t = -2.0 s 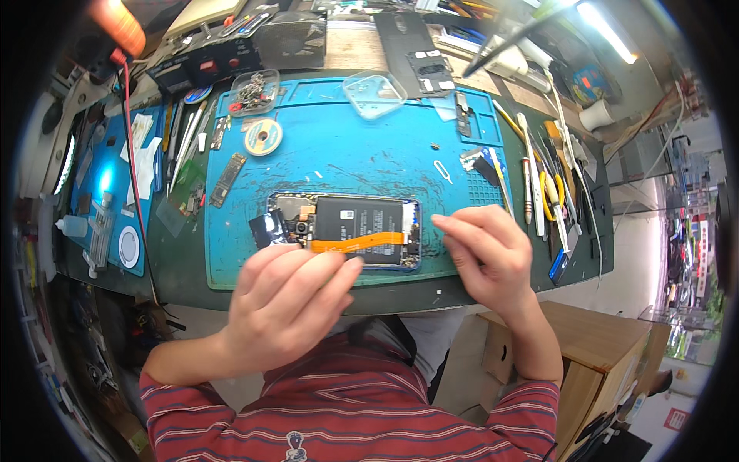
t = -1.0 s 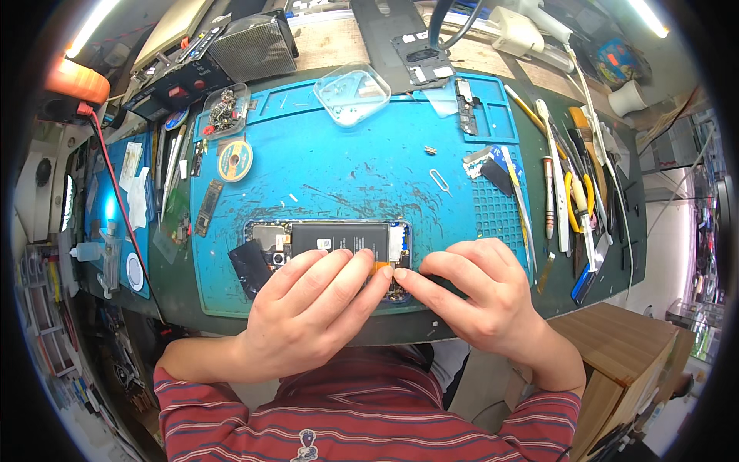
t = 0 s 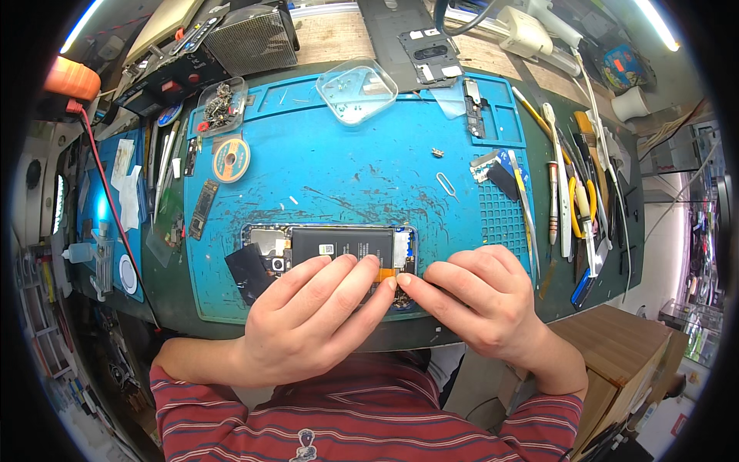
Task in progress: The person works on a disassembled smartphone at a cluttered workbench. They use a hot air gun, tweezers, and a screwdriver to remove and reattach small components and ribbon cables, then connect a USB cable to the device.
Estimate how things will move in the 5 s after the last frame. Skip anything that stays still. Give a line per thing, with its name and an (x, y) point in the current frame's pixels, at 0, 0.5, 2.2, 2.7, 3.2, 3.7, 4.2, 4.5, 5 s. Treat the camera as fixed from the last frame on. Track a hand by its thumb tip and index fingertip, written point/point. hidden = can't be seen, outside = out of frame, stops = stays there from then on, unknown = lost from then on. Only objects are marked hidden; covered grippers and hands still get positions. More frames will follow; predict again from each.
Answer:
opened smartphone with orange ribbon cable: (331, 249) (332, 250) (347, 248) (331, 258) (339, 246) stops
white three-headed USB cable: (595, 113) (595, 113) (592, 138) (584, 83) (608, 219) (549, 282) (544, 273) (544, 274) (540, 285)
left hand: (355, 303)/(384, 282) (356, 301)/(385, 281) (348, 298)/(350, 273) (322, 301)/(306, 281) (294, 285)/(263, 214) (289, 284)/(284, 249) (288, 285)/(287, 253) (285, 285)/(289, 251) (282, 285)/(280, 254)
right hand: (437, 305)/(416, 278) (437, 304)/(416, 274) (612, 151)/(614, 147) (594, 92)/(592, 81) (613, 241)/(615, 228) (548, 286)/(556, 271) (542, 277)/(551, 262) (542, 278)/(551, 263) (540, 291)/(543, 272)

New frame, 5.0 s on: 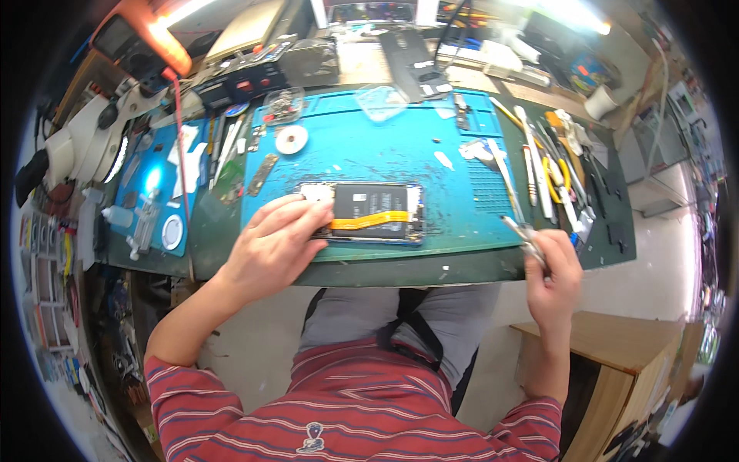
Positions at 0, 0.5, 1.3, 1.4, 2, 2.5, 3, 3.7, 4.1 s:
opened smartphone with orange ribbon cable: (361, 213) (359, 210) (377, 209) (379, 208) (376, 216) (370, 214) stops
white three-headed USB cable: (531, 246) (495, 210) (525, 185) (523, 181) (539, 202) (496, 228) (490, 231) (496, 226) (514, 233)
left hand: (316, 243)/(323, 200) (324, 245)/(330, 215) (388, 248)/(400, 176) (387, 247)/(398, 175) (385, 246)/(411, 188) (381, 251)/(413, 218) (380, 250)/(418, 219) (382, 251)/(417, 220) (381, 252)/(411, 222)
right hand: (532, 249)/(529, 227) (487, 213)/(486, 200) (510, 176)/(521, 175) (504, 178)/(517, 177) (500, 185)/(501, 161) (450, 230)/(457, 223) (445, 233)/(451, 225) (440, 233)/(444, 225) (434, 233)/(436, 225)

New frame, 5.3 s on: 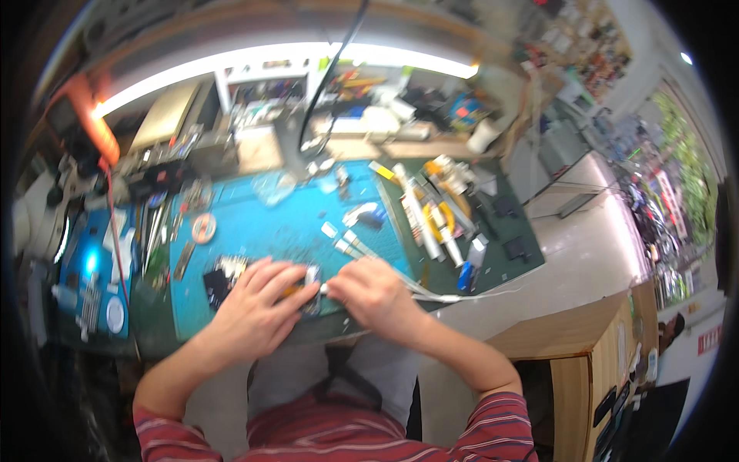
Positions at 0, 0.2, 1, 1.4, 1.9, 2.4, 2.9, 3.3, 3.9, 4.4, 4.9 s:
opened smartphone with orange ribbon cable: (274, 284) (273, 283) (270, 284) (266, 288) (284, 286) (282, 271) (291, 266) (272, 270) (275, 276) stops
metal tweezers with yellow band: (381, 222) (381, 222) (381, 222) (381, 222) (381, 222) (381, 222) (430, 236) (365, 295) (346, 303) stops
left hand: (293, 318)/(315, 287) (294, 317)/(315, 287) (290, 317)/(303, 279) (238, 307)/(236, 283) (280, 316)/(286, 261) (279, 303)/(278, 247) (287, 299)/(288, 251) (306, 330)/(305, 283) (302, 324)/(313, 292) (297, 326)/(315, 293) (293, 327)/(313, 292)
right hand: (335, 295)/(335, 285) (341, 295)/(342, 278) (353, 284)/(356, 279) (343, 309)/(335, 291) (422, 232)/(422, 223) (401, 223)/(407, 216) (401, 243)/(396, 230) (351, 304)/(351, 289) (338, 319)/(335, 299) stops

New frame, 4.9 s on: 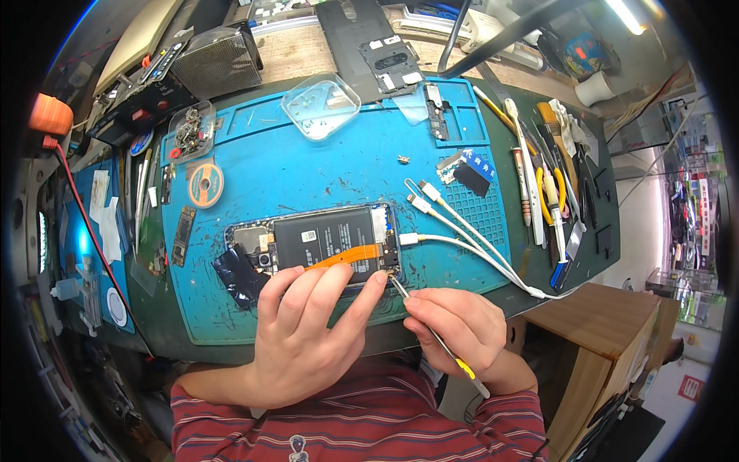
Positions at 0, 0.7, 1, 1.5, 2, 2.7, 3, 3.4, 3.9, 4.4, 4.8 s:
metal tweezers with yellow band: (441, 340) (426, 342) (429, 343) (433, 343) (429, 342) (433, 341) (437, 341) (435, 341) (441, 334) (447, 330) (481, 287)
right hand: (405, 317)/(410, 301) (410, 321)/(402, 304) (402, 323)/(404, 306) (400, 323)/(407, 304) (399, 323)/(405, 306) (401, 325)/(406, 305) (403, 325)/(407, 303) (401, 324)/(405, 305) (405, 315)/(409, 297) (407, 314)/(409, 295) (421, 290)/(421, 271)

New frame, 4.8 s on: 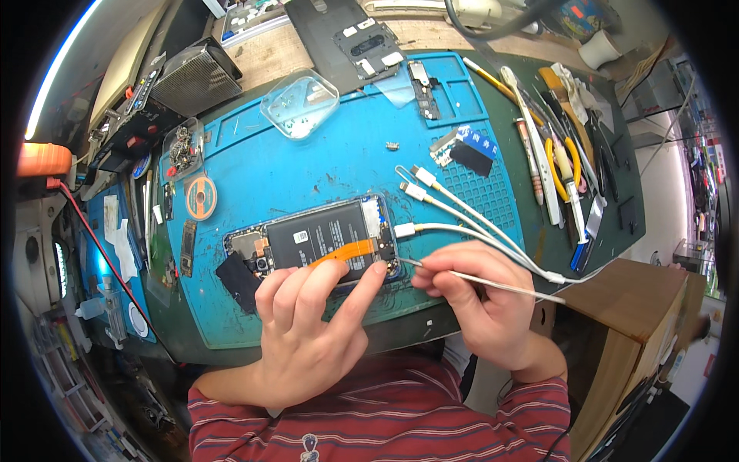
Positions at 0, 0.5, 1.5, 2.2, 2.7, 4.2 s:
metal tweezers with yellow band: (482, 281) (472, 282) (471, 289) (470, 293) (470, 292) (532, 289)
right hand: (425, 283)/(424, 263) (417, 284)/(417, 266) (418, 287)/(419, 272) (417, 287)/(416, 272) (418, 288)/(417, 272) (493, 277)/(488, 252)

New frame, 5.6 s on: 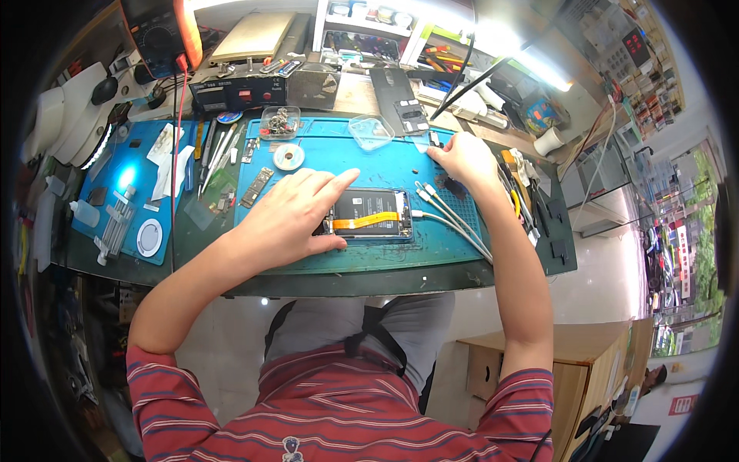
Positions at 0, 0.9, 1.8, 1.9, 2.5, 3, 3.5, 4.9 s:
black phone speaker module: (436, 141) (432, 153) (426, 194) (422, 193) (415, 182) stops
left hand: (338, 245)/(355, 171) (373, 175)/(374, 149) (384, 194)/(393, 182) (389, 197)/(396, 185) (389, 196)/(390, 182) (388, 195)/(384, 179) (387, 194)/(382, 175) (387, 194)/(388, 180)
right hand: (427, 154)/(449, 158) (444, 158)/(441, 149) (439, 200)/(438, 188) (435, 199)/(435, 187) (431, 185)/(427, 178) (426, 184)/(421, 176) (425, 185)/(420, 179) (423, 191)/(415, 176)

